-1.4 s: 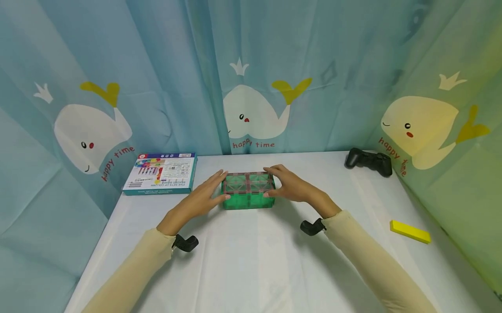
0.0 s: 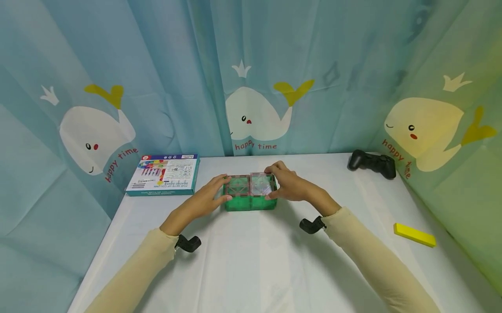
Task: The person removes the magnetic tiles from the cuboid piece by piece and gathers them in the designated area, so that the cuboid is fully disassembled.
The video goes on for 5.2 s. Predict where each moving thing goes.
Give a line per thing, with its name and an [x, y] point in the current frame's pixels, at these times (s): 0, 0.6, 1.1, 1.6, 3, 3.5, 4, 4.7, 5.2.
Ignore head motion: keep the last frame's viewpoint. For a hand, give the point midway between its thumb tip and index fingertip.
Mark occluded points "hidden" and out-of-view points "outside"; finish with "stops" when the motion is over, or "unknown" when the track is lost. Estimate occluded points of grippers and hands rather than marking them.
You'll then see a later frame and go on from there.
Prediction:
pink square magnetic tile: [262, 183] [293, 178] [334, 186] [350, 185] stops
green square magnetic tile: hidden [275, 187] [275, 187] [275, 187] [275, 187] [276, 187] [277, 186] [281, 192] [292, 181]
right hand: [274, 184] [306, 179] [347, 187] [364, 189] [287, 180] [280, 182] [280, 181] [293, 184] [304, 172]

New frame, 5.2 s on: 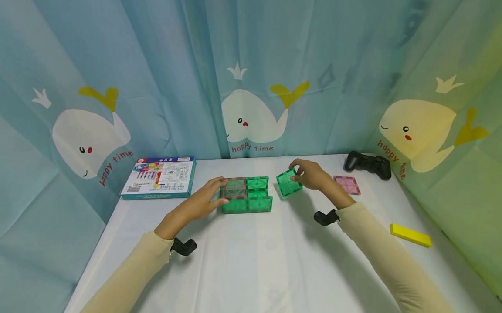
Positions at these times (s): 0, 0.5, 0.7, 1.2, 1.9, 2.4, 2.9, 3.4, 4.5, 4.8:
green square magnetic tile: [289, 183] [313, 176] [316, 179] [319, 185] stops
right hand: [301, 174] [326, 167] [329, 171] [334, 179] [334, 180] [317, 174] [276, 198] [275, 203] stops

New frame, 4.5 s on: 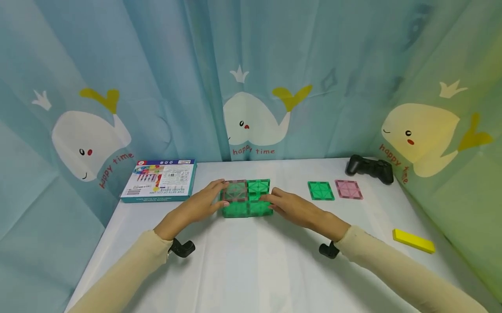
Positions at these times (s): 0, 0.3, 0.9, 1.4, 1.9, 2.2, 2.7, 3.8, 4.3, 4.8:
green square magnetic tile: [260, 209] [261, 208] [266, 202] [280, 174] [293, 168] [292, 175] [292, 188] stops
right hand: [274, 206] [275, 208] [279, 199] [295, 168] [308, 161] [305, 168] [303, 181] [285, 175] [272, 186] [271, 185]

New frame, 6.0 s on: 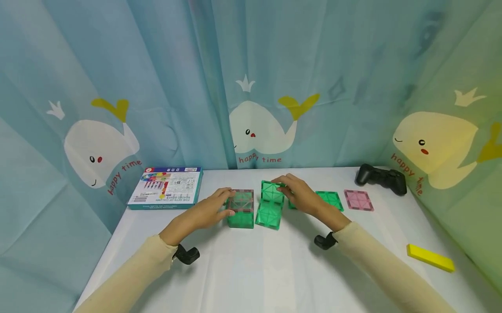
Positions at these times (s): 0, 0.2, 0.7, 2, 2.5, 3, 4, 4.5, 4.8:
green square magnetic tile: [272, 192] [274, 190] [272, 191] [273, 187] [298, 203] [299, 224] [303, 229] [308, 238] [308, 238]
right hand: [285, 188] [287, 185] [284, 184] [287, 179] [310, 192] [313, 211] [310, 213] [276, 214] [275, 215]

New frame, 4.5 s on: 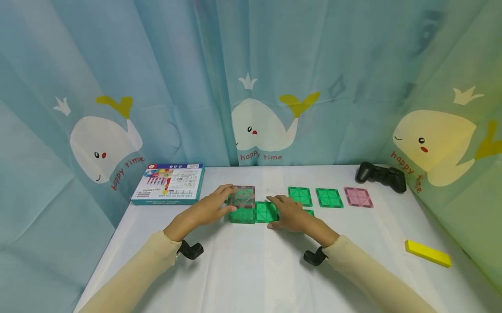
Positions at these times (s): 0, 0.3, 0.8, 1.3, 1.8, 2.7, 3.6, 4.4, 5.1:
green square magnetic tile: [267, 212] [267, 212] [267, 212] [269, 211] [298, 206] [337, 225] stops
right hand: [277, 210] [276, 211] [279, 213] [281, 211] [310, 206] [349, 229] [282, 199] [257, 191] [256, 187]

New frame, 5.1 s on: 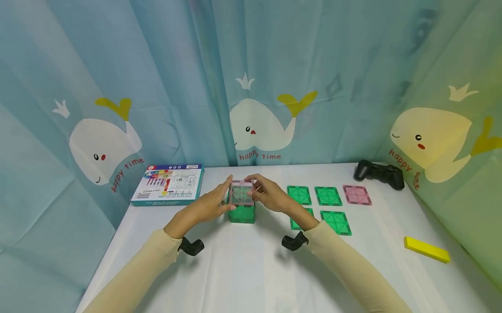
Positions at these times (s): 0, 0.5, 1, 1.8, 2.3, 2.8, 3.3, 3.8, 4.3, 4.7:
pink square magnetic tile: [242, 193] [250, 188] [299, 190] [372, 220] [367, 223] stops
right hand: [255, 187] [266, 182] [315, 183] [384, 212] [383, 217] unknown

